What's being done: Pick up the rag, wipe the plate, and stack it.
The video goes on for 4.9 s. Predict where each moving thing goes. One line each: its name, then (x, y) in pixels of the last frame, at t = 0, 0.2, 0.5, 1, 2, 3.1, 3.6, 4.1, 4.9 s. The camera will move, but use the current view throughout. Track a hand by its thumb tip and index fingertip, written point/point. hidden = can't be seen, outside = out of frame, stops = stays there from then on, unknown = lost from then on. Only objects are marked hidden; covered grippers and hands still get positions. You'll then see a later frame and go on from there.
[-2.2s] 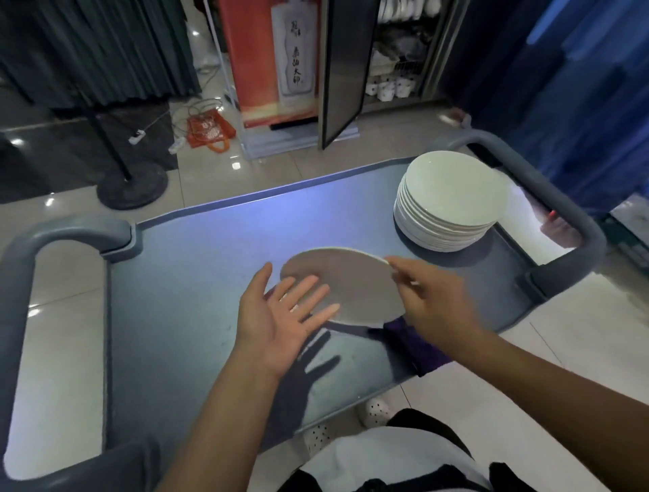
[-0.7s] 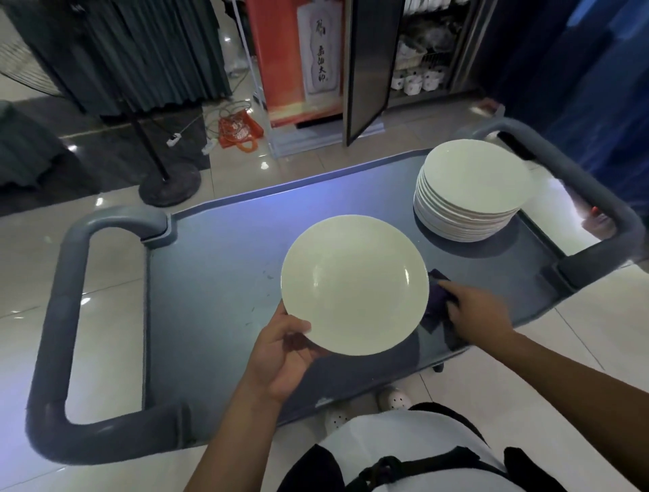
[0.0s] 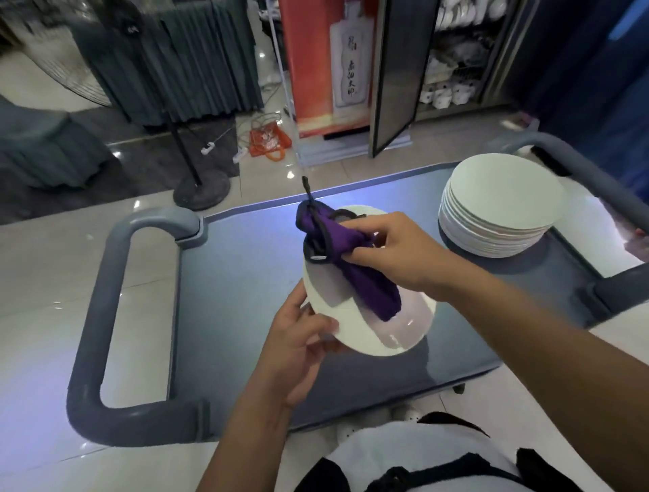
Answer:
purple rag: (347, 256) (335, 293) (369, 323) (461, 323) (460, 346) stops
white plate: (367, 289) (357, 273) (355, 273) (336, 277) (521, 192) (511, 192) (507, 195) (507, 196) (505, 244)
left hand: (337, 330)/(345, 280) (326, 313)/(332, 283) (337, 314)/(333, 282) (317, 313)/(318, 287) (473, 208)/(480, 191) (477, 197)/(463, 197) (478, 199)/(471, 204) (474, 200)/(472, 202) (458, 240)/(454, 240)
right hand: (347, 255)/(324, 243) (340, 293)/(312, 284) (375, 323)/(350, 321) (491, 354)/(463, 325) (586, 178)/(570, 183) (556, 172)/(547, 176) (540, 179)/(535, 186) (539, 180)/(533, 187) (569, 227)/(549, 235)

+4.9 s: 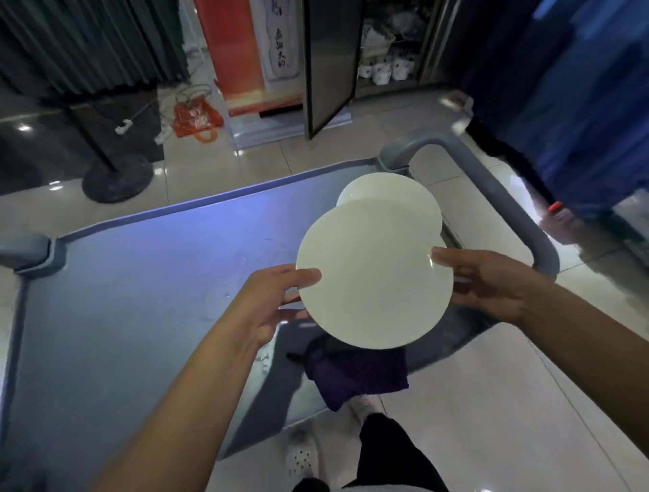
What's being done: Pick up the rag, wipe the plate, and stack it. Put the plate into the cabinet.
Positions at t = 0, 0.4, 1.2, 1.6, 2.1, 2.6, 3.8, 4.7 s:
white plate: (374, 274) (404, 392) outside outside outside (640, 32) outside outside
left hand: (322, 274)/(322, 271) (339, 371)/(342, 363) outside outside outside (597, 35)/(591, 40) outside outside
right hand: (432, 257)/(425, 257) (487, 381)/(471, 372) outside outside outside outside/(644, 47) outside outside

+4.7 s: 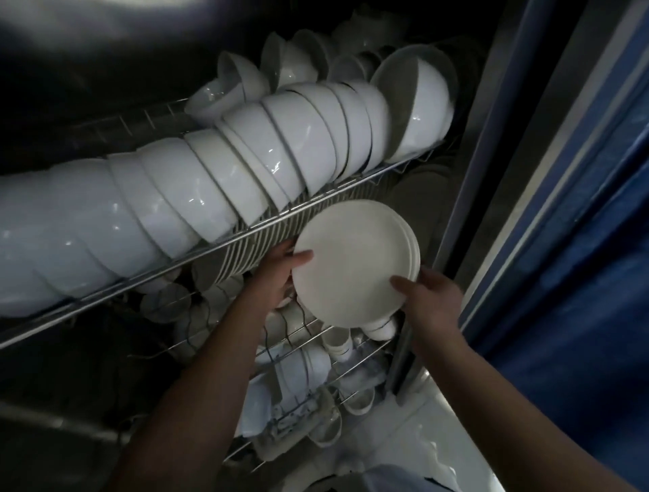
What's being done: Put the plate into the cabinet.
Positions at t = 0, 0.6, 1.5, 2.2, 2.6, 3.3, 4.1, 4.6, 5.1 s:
white plate: (354, 264) (354, 249) (341, 255) hidden hidden hidden hidden hidden hidden
left hand: (311, 258)/(313, 243) (321, 247)/(321, 239) (377, 292)/(355, 260) outside unknown
right hand: (393, 283)/(399, 267) (379, 256)/(395, 246) (402, 329)/(423, 291) outside unknown

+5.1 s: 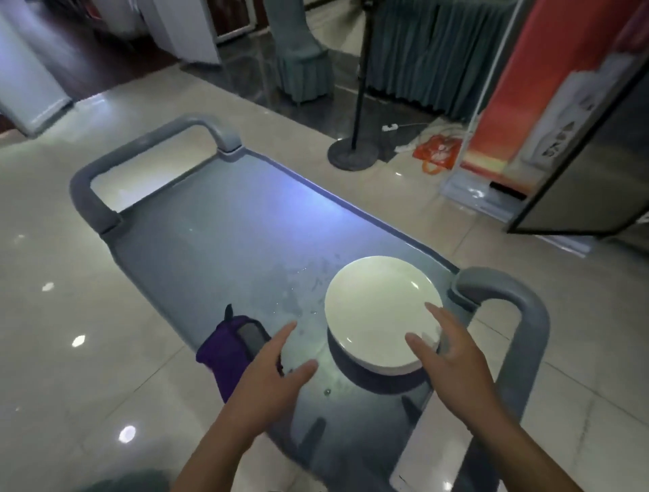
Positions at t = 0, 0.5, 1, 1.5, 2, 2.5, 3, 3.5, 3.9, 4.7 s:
stack of white plates: (383, 312) (383, 311) (385, 313) (390, 312) (391, 318) (391, 318) (381, 307) (402, 301) (566, 451) outside
left hand: (317, 356)/(296, 315) (339, 293)/(349, 286) (348, 286)/(356, 282) (346, 284)/(355, 282) (347, 293)/(350, 291) (344, 291)/(352, 291) (335, 284)/(337, 286) (354, 273)/(361, 271) (488, 384)/(497, 376) outside
right hand: (408, 333)/(423, 300) (421, 337)/(431, 332) (414, 334)/(420, 337) (417, 341)/(422, 344) (419, 339)/(427, 342) (420, 343)/(428, 345) (413, 332)/(420, 326) (442, 322)/(447, 317) outside outside

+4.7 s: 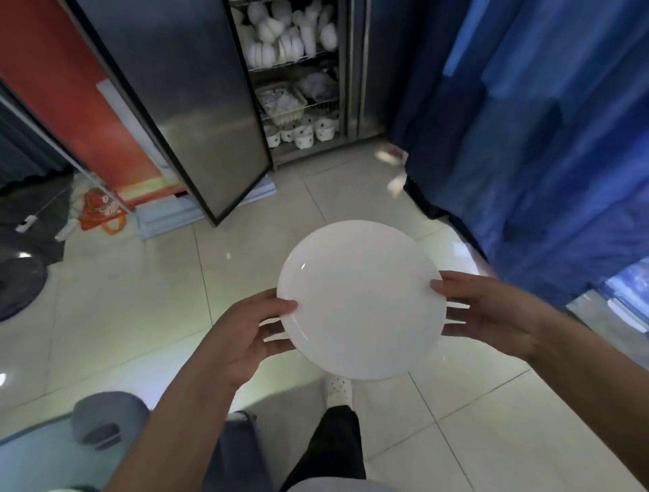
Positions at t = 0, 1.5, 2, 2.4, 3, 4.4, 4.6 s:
stack of white plates: (361, 299) outside outside outside outside hidden hidden
left hand: (295, 310)/(304, 296) outside outside outside outside outside (400, 21)/(420, 9)
right hand: (430, 289)/(416, 283) outside outside outside outside outside/(402, 0) (401, 27)/(418, 33)

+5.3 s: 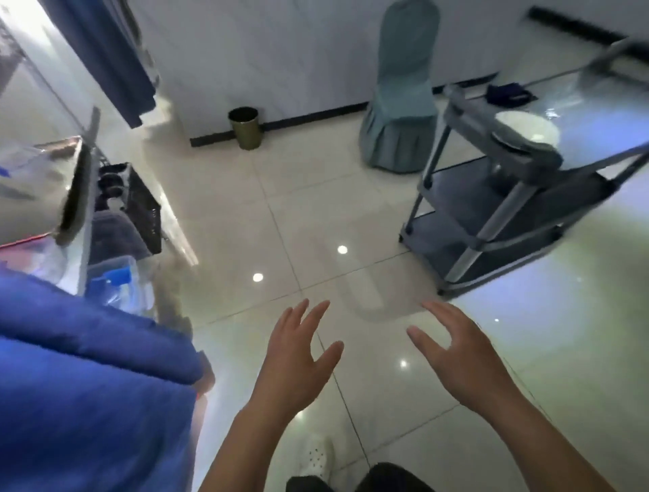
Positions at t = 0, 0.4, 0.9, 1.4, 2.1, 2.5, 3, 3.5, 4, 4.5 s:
small stack of white plates: (527, 129) (527, 129) (527, 129) (527, 129) (525, 129) (527, 127) (591, 119) (579, 203) outside outside
left hand: (340, 339)/(325, 295) (449, 218)/(448, 189) (489, 114)/(490, 97) (518, 92)/(513, 89) (501, 120)/(513, 121) (505, 118)/(512, 121) (577, 108)/(591, 110) (604, 188)/(622, 198) outside outside
right hand: (408, 326)/(416, 298) (522, 244)/(534, 232) (570, 125)/(579, 118) (561, 114)/(578, 126) (548, 144)/(546, 146) (548, 140)/(548, 145) (606, 140)/(615, 142) (556, 228)/(577, 235) (622, 359)/outside outside

